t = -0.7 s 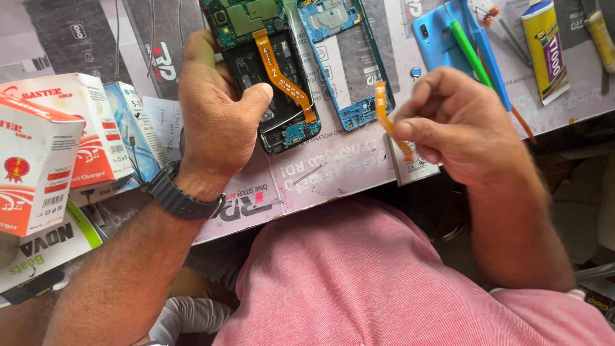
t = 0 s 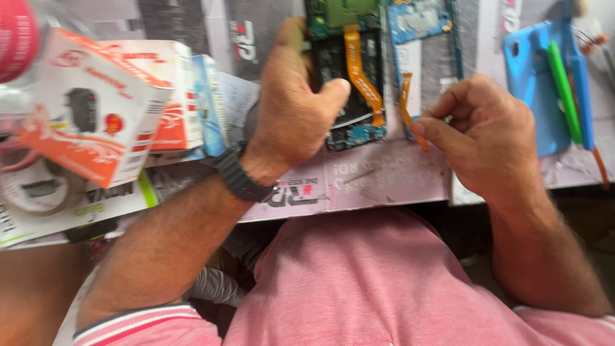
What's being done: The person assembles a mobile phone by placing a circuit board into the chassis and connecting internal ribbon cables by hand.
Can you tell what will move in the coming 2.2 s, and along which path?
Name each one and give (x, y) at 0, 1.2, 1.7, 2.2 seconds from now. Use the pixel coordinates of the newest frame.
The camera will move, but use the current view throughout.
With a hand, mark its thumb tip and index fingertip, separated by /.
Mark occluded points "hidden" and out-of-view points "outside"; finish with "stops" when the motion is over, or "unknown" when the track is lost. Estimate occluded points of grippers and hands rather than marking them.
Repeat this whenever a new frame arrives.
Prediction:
small orange ribbon cable: (406, 112) (418, 101) (421, 77) (421, 77)
right hand: (418, 120)/(435, 113) (422, 119)/(436, 107) (399, 141)/(401, 93) (380, 147)/(374, 121)

